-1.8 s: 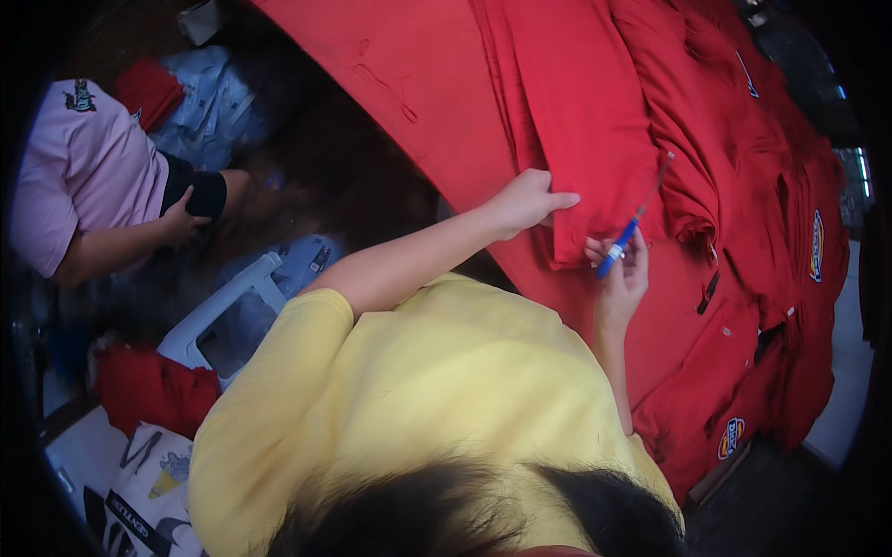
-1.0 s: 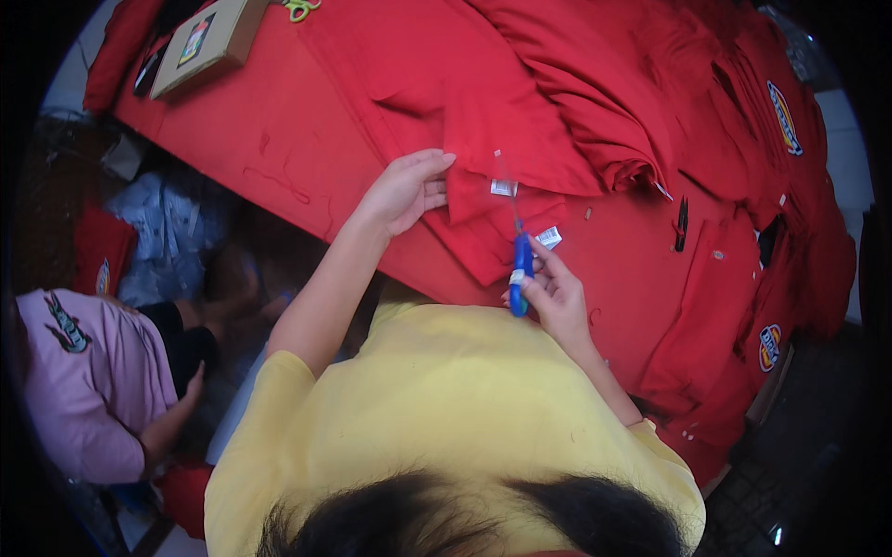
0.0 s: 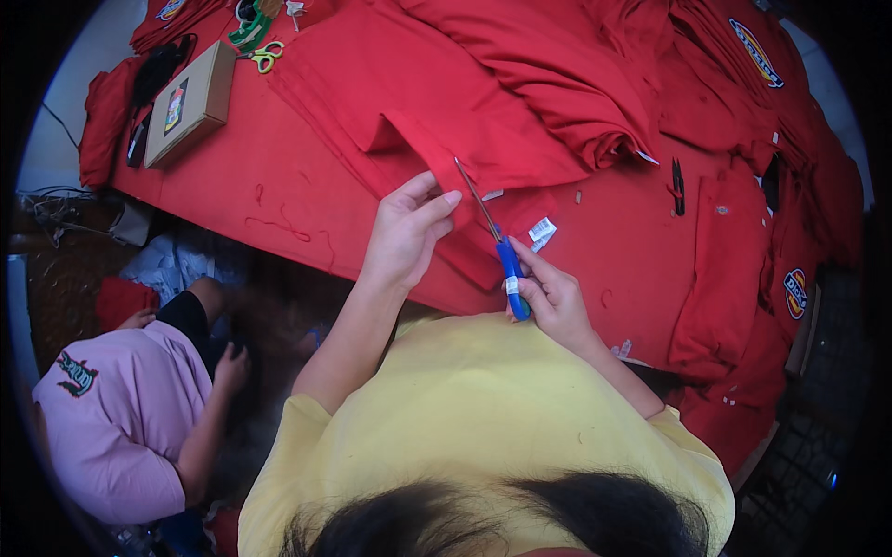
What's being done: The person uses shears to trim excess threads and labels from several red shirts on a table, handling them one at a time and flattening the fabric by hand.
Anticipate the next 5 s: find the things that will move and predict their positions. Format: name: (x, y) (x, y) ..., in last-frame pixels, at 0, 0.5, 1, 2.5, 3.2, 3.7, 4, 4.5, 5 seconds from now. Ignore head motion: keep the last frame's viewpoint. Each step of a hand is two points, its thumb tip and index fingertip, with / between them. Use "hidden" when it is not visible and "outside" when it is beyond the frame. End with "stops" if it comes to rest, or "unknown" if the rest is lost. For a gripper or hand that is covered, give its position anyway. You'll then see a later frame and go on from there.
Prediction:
blue-handled shears: (502, 242) (495, 235) (490, 236) (467, 207) (463, 183) (443, 160) (441, 156) (438, 156) (435, 150)
left hand: (455, 194)/(457, 166) (447, 198)/(443, 162) (448, 206)/(440, 168) (435, 189)/(429, 148) (448, 193)/(435, 139) (420, 152)/(410, 110) (401, 139)/(391, 98) (410, 142)/(396, 97) (400, 135)/(392, 95)
right hand: (511, 288)/(514, 243) (510, 281)/(509, 238) (510, 279)/(503, 236) (483, 246)/(482, 205) (484, 224)/(479, 188) (465, 197)/(462, 159) (463, 195)/(457, 163) (459, 193)/(454, 159) (456, 182)/(447, 157)

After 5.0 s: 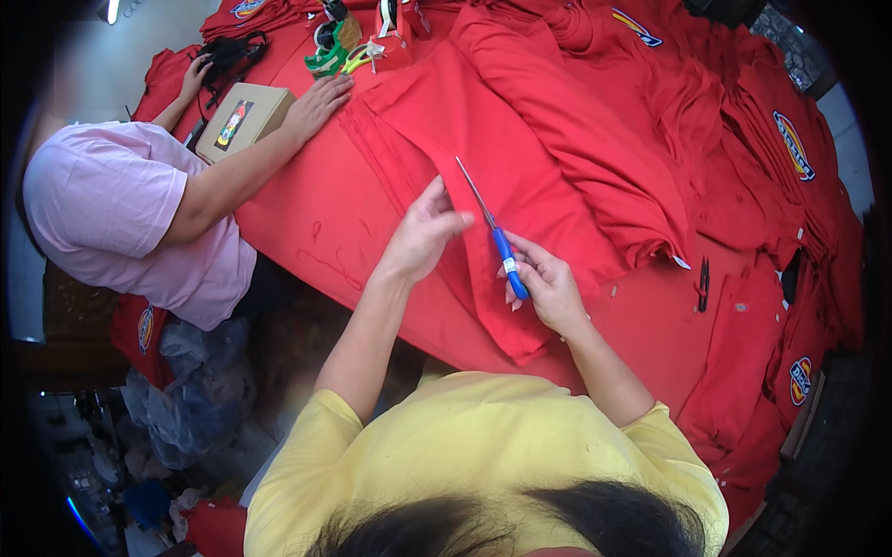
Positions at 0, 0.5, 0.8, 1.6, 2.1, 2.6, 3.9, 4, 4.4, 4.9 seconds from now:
blue-handled shears: (496, 230) (483, 205) (479, 201) (470, 167) (458, 183) (454, 171) (444, 151) (445, 150) (448, 149) (469, 135)
red shirt: (493, 174) (492, 167) (496, 169) (490, 157) (493, 160) (498, 161) (504, 152) (503, 152) (505, 155) (493, 218)
left hand: (469, 214)/(465, 170) (463, 191)/(457, 148) (448, 169)/(445, 136) (436, 140)/(436, 116) (412, 144)/(421, 137) (427, 148)/(424, 121) (418, 132)/(415, 105) (419, 133)/(416, 105) (424, 136)/(421, 108) (434, 162)/(425, 145)
right hand: (511, 265)/(505, 237) (497, 241)/(495, 210) (494, 236)/(491, 203) (485, 195)/(477, 173) (475, 210)/(469, 185) (465, 200)/(470, 169) (458, 180)/(464, 148) (457, 179)/(464, 150) (461, 178)/(464, 150) (481, 170)/(491, 134)

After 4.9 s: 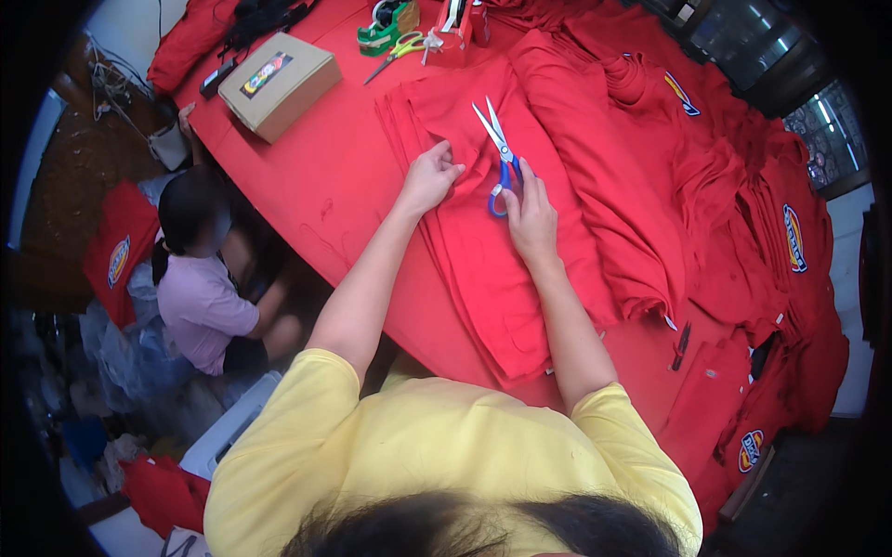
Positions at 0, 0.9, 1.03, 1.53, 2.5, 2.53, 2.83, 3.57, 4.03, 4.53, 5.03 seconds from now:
blue-handled shears: (505, 155) (503, 310) (506, 366) (759, 307) (661, 244) (658, 240) (651, 240) (564, 293) (571, 297) (577, 213) (593, 210)
red shirt: (498, 237) (493, 230) (488, 227) (613, 199) (597, 188) stops
red shirt: hidden hidden hidden (495, 262) (522, 258) (516, 256) (497, 241) stops
left hand: (459, 170)/(454, 150) (381, 153)/(367, 147) (352, 116)/(341, 116) (485, 46)/(474, 16) (489, 164)/(470, 143) (451, 155)/(424, 132) (441, 207)/(414, 173) (318, 261)/(301, 223) (389, 278)/(367, 239) (451, 173)/(424, 140) (457, 148)/(440, 133)
right hand: (507, 191)/(526, 159) (518, 329)/(529, 281) (522, 399)/(522, 352) (729, 315)/(750, 301) (638, 262)/(670, 247) (637, 261)/(669, 246) (630, 259)/(663, 242) (554, 323)/(584, 297) (562, 326)/(591, 302) (577, 245)/(595, 211) (590, 248)/(605, 215)

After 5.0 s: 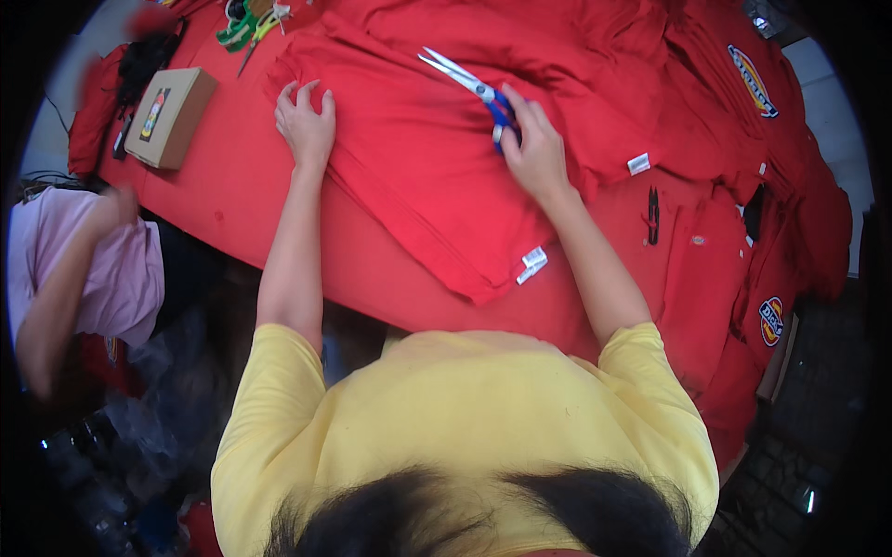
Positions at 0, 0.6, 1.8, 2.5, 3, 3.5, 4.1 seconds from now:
blue-handled shears: (488, 95) (536, 245) (518, 261) (519, 268) (520, 269) (520, 257) (515, 249)
red shirt: (418, 160) (418, 160) (460, 151) (462, 141) (463, 130) (463, 127) (455, 127)
left hand: (333, 94)/(313, 88) (393, 180)/(370, 179) (443, 189)/(436, 167) (474, 193)/(475, 182) (480, 197)/(485, 177) (486, 206)/(488, 183) (487, 225)/(487, 189)
right hand: (501, 136)/(504, 96) (541, 279)/(542, 248) (517, 303)/(523, 264) (522, 312)/(543, 268) (537, 306)/(516, 278) (526, 302)/(535, 260) (522, 296)/(530, 255)

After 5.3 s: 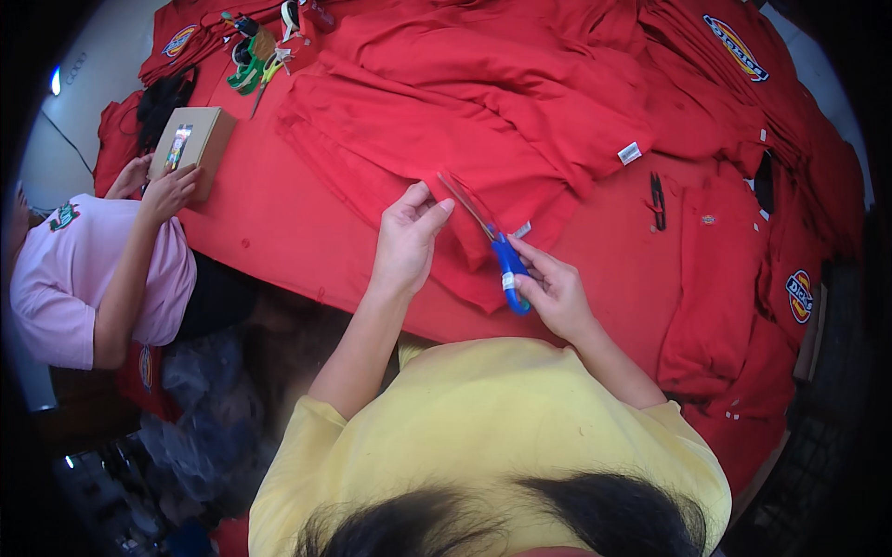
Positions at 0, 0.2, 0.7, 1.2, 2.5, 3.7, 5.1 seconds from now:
blue-handled shears: (498, 240) (491, 235) (483, 233) (470, 225) (433, 191) (408, 171) (373, 142)
red shirt: (446, 146) (443, 149) (441, 148) (437, 143) (437, 139) (423, 135) (410, 124)
left hand: (453, 210)/(448, 174) (458, 215)/(450, 174) (439, 201)/(432, 166) (426, 199)/(416, 159) (408, 185)/(397, 146) (370, 159)/(367, 127) (339, 130)/(338, 107)
right hand: (516, 281)/(513, 240) (507, 277)/(508, 231) (504, 270)/(501, 229) (493, 259)/(486, 217) (452, 227)/(452, 193) (424, 199)/(426, 179) (382, 164)/(391, 151)

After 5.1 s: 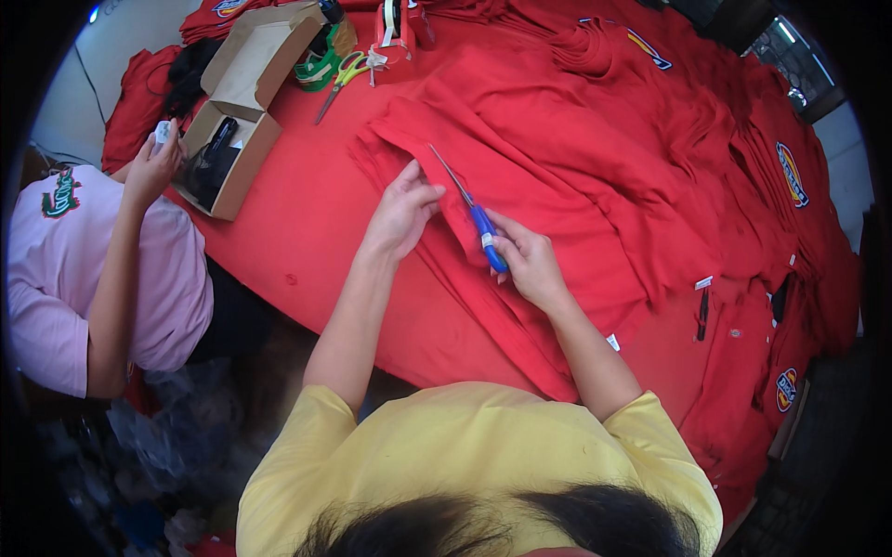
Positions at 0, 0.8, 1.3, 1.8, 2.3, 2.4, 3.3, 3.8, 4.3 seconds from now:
blue-handled shears: (474, 207) (458, 196) (463, 194) (459, 185) (465, 204) (468, 209) (472, 223) (487, 221) (566, 234)
red shirt: (523, 202) (525, 200) (526, 199) (524, 197) (528, 197) (525, 198) (528, 206) (533, 207) (518, 227)
left hand: (440, 184)/(438, 151) (414, 160)/(420, 137) (426, 162)/(426, 139) (422, 166)/(421, 136) (426, 182)/(424, 143) (425, 185)/(423, 146) (444, 203)/(432, 158) (447, 209)/(434, 160) (330, 156)/(319, 139)
right hand: (487, 241)/(488, 219) (472, 232)/(479, 193) (480, 230)/(480, 199) (476, 222)/(474, 195) (482, 248)/(483, 199) (489, 250)/(485, 208) (488, 263)/(486, 225) (499, 260)/(499, 221) (574, 283)/(574, 240)

